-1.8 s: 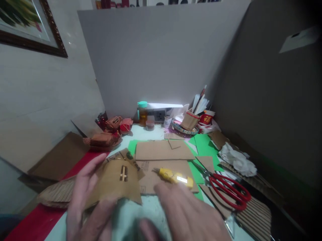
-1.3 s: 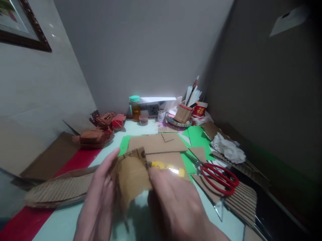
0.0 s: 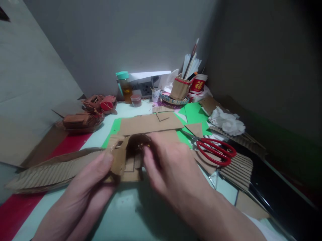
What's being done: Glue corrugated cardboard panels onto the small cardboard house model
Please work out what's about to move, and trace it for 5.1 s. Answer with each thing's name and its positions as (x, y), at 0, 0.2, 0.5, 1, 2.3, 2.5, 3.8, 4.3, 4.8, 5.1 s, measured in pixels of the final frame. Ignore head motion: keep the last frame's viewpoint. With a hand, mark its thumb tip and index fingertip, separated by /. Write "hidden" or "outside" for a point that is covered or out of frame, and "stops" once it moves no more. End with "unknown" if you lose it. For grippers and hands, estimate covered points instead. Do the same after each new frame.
small cardboard house model: (128, 157) (127, 158) (125, 159) (118, 161) (122, 160) (127, 159) (121, 166) (117, 165) (117, 169) (115, 172)
right hand: (147, 150)/(142, 155) (145, 146)/(144, 155) (144, 140)/(145, 152) (135, 171)/(126, 167) (135, 164)/(131, 167) (137, 161)/(133, 166) (135, 167)/(136, 172) (132, 171)/(135, 178) (123, 171)/(132, 178) (116, 182)/(119, 176)

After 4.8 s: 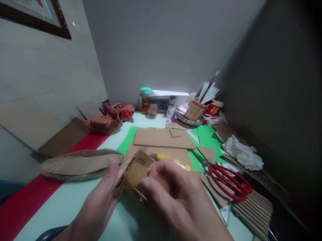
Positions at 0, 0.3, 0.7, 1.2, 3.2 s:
small cardboard house model: (137, 175) (136, 177) (141, 177) (147, 177) (131, 168)
yellow hot glue gun: (176, 163) (176, 163) (176, 163) (176, 163) (175, 170)
left hand: (123, 155)/(149, 155) (115, 152)/(136, 149) (114, 155)/(128, 141) (140, 201)/(145, 164) (131, 186)/(116, 131)
right hand: (144, 178)/(150, 187) (143, 186)/(142, 182) (146, 175)/(146, 169) (153, 171)/(151, 171) (175, 192)/(182, 185)

